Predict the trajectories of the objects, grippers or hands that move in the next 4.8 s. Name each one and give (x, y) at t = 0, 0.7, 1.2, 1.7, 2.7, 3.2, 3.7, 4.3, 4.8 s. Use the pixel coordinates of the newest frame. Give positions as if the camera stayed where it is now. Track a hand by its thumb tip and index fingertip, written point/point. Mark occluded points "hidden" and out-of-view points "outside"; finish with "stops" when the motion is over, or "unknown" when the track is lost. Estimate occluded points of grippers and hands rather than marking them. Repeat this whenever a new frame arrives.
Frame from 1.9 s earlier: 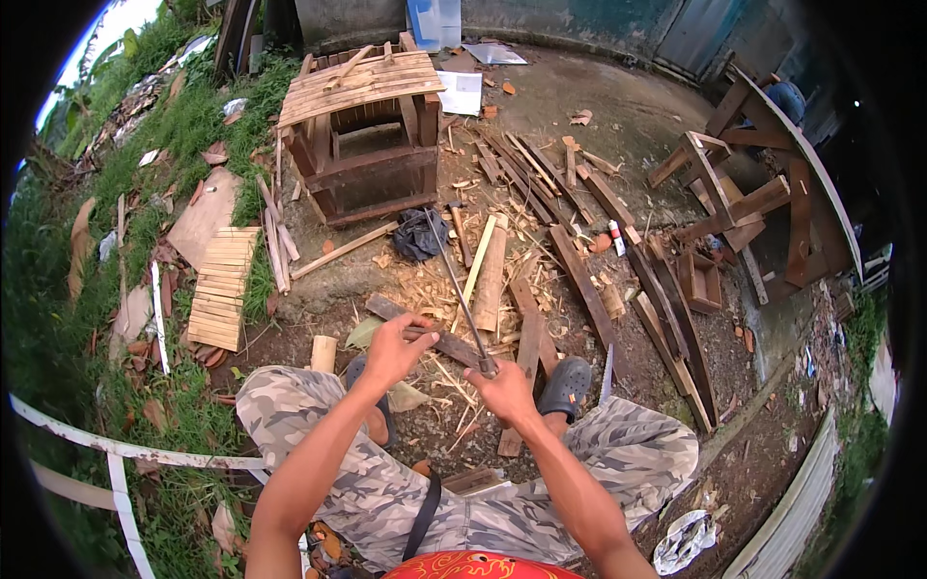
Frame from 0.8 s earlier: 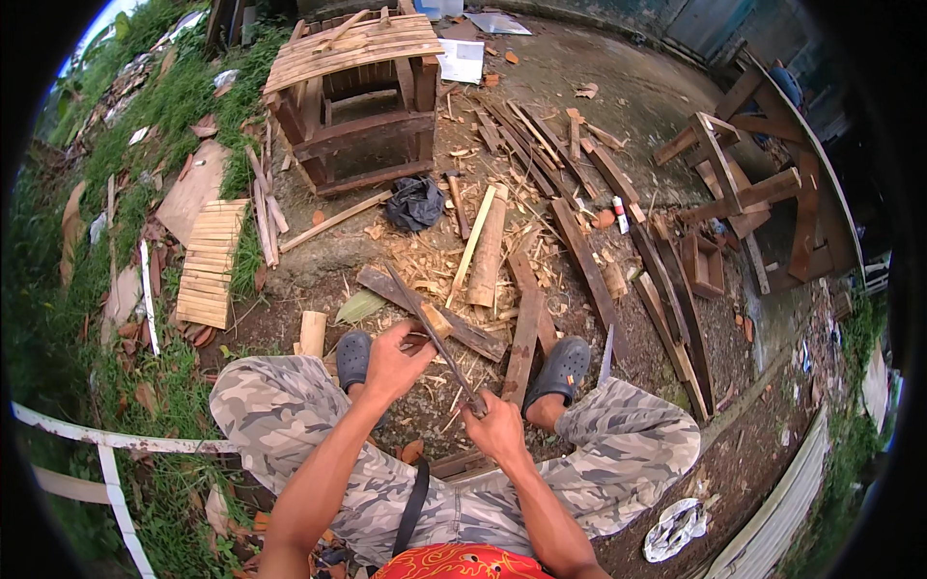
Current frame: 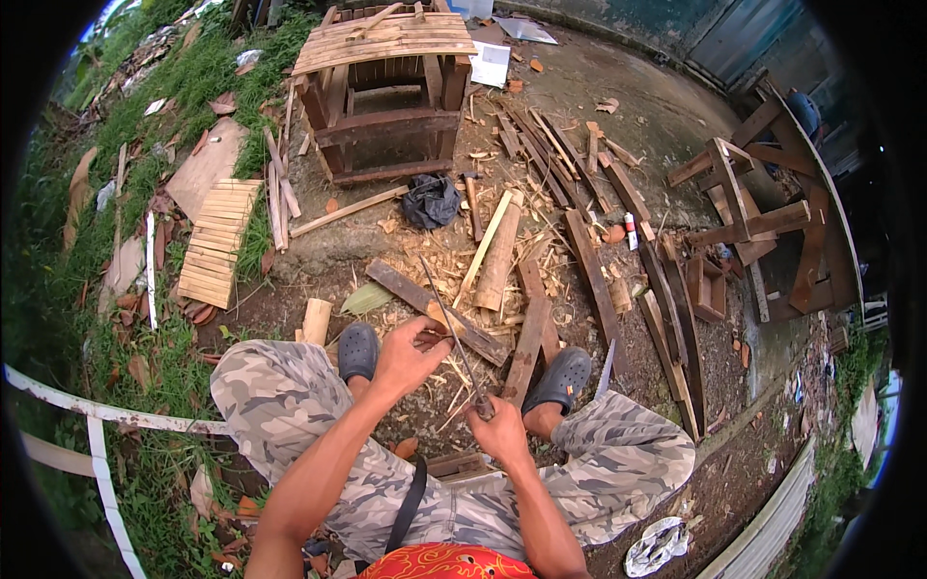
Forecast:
machete: (455, 339) (476, 376) (464, 357) (444, 311) (441, 320) (441, 297) (456, 361) (613, 312) (607, 295)
split bamboo strip: (437, 316) hidden hidden hidden hidden hidden (405, 281) (443, 272) (480, 278)
left hand: (445, 344)/(441, 333) (548, 327)/(586, 273) (523, 294)/(552, 245) (432, 312)/(429, 301) (417, 285)/(416, 276) (393, 272)/(390, 262) (402, 252)/(393, 248) (522, 256)/(516, 234) (473, 288)/(472, 274)
right hand: (468, 407)/(478, 410) (468, 409)/(474, 414) (462, 395)/(470, 402) (451, 383)/(460, 392) (436, 352)/(446, 363) (440, 356)/(444, 368) (456, 411)/(466, 416) (624, 377)/(636, 379) (634, 361)/(652, 363)

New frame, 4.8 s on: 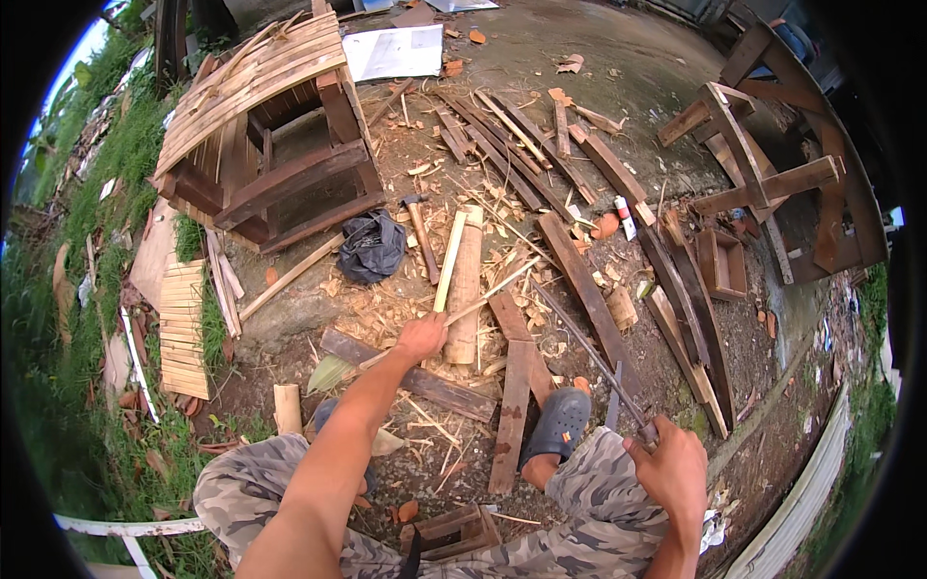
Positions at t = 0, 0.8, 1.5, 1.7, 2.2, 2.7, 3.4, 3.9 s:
split bamboo strip: (452, 317) (448, 275) (445, 290) (431, 309) (427, 302) (263, 186) (255, 97) (250, 90)
split bamboo strip: hidden hidden (425, 298) (442, 285) (422, 297) (304, 142) (279, 75) (266, 99)
pale bamboo strip: (448, 269) (448, 269) (446, 266) (451, 266) (432, 281) (289, 134) (260, 64) (256, 63)
left hand: (445, 333)/(441, 316) (441, 303)/(424, 299) (448, 278)/(419, 274) (444, 317)/(420, 301) (434, 313)/(418, 304) (251, 197)/(251, 159) (237, 138)/(226, 107) (302, 218)/(300, 209)

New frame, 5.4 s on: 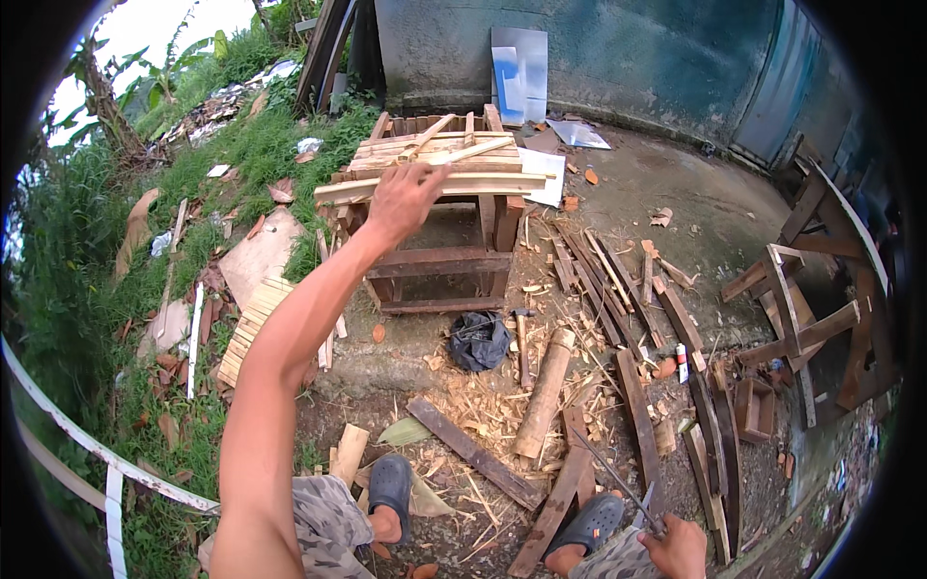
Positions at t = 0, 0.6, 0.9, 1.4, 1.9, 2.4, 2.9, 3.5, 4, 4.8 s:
machete: (618, 482) (654, 478) (656, 498) (652, 502) (647, 483) (630, 490) (626, 495) (622, 504) (617, 507) (476, 513)
thick bamboo tube: (545, 392) (545, 392) (545, 392) (547, 390) (534, 402) (484, 487) (462, 475) (437, 478) (423, 479) (472, 503)
left hand: (436, 193)/(449, 167) (519, 429)/(501, 427) (547, 480)/(534, 475) (511, 453)/(534, 425) (505, 400)/(523, 399) (439, 483)/(446, 470) (420, 464)/(393, 443) (365, 485)/(354, 463) (344, 483)/(344, 474) (418, 514)/(412, 494)
right hand: (643, 540)/(663, 532) (662, 544)/(680, 539) (664, 557)/(680, 553) (666, 559)/(682, 556) (658, 540)/(676, 534) (649, 545)/(666, 536) (644, 548)/(660, 541) (641, 559)/(657, 549) (638, 560)/(654, 555) (476, 557)/(495, 558)

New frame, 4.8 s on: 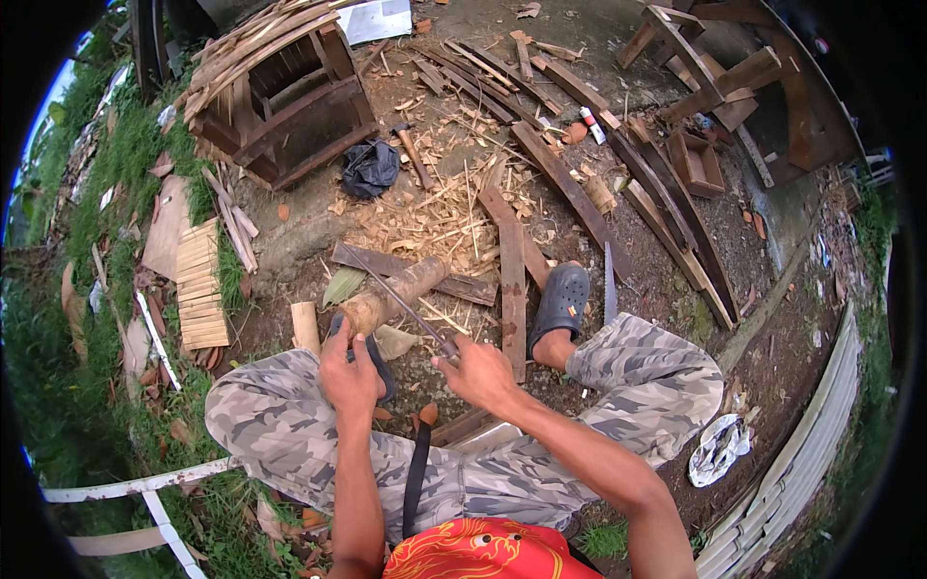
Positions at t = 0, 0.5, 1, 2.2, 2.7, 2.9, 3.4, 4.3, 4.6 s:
machete: (413, 314) (380, 305) (377, 301) (465, 298) (376, 294) (402, 295) (376, 296) (370, 295) (408, 288)
right hand: (435, 362)/(459, 359) (431, 359)/(441, 356) (439, 343)/(449, 344) (473, 327)/(480, 325) (414, 342)/(422, 337) (429, 337)/(437, 335) (442, 338)/(442, 330) (436, 330)/(442, 325) (457, 326)/(460, 323)

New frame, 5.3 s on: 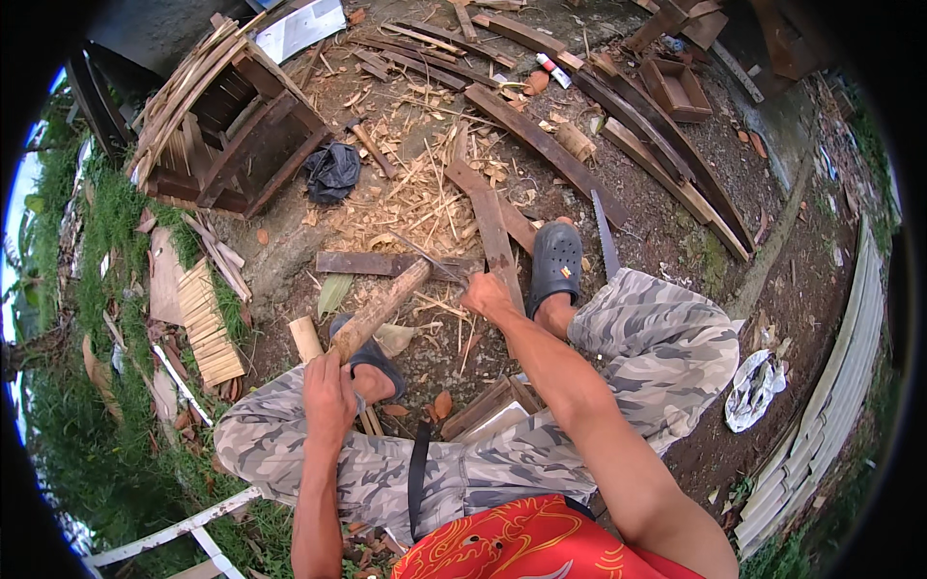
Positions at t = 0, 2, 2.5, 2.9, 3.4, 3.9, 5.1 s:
machete: (432, 261) (379, 291) (420, 287) (414, 280) (400, 277) (322, 314) (358, 293)
thick bamboo tube: (380, 311) (361, 309) (354, 302) (356, 297) (352, 302) (362, 301) (373, 303)
left hand: (341, 367)/(336, 353) (332, 354)/(322, 339) (330, 344)/(321, 334) (322, 337)/(316, 335) (318, 344)/(309, 335) (336, 348)/(327, 332) (331, 363)/(326, 348)
right hand: (467, 301)/(471, 297) (413, 336)/(424, 334) (428, 335)/(436, 335) (445, 317)/(453, 315) (418, 318)/(426, 317) (399, 343)/(409, 334) (417, 335)/(427, 331)

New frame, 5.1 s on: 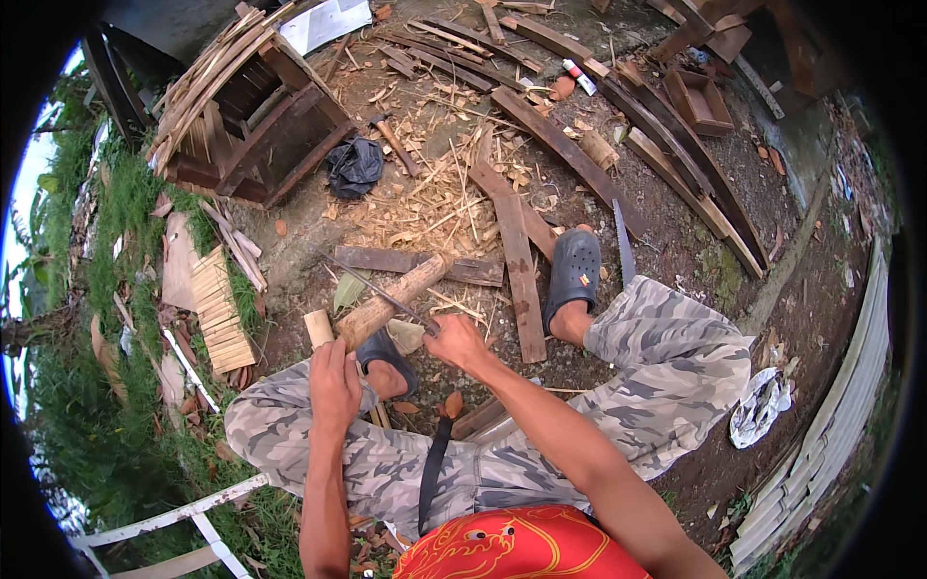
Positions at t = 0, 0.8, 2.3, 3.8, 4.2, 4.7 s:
machete: (377, 289) (327, 320) (388, 286) (328, 336) (375, 306) (349, 329)
thick bamboo tube: (392, 301) (389, 301) (379, 293) (376, 306) stops
left hand: (348, 359)/(344, 344) (343, 363)/(337, 346) (334, 334)/(327, 327) (329, 339)/(338, 349) (330, 342)/(344, 347) (354, 356)/(349, 356)
right hand: (434, 334)/(443, 331) (404, 352)/(412, 346) (438, 320)/(443, 315) (398, 367)/(407, 363) (409, 368)/(417, 364) (414, 355)/(424, 350)

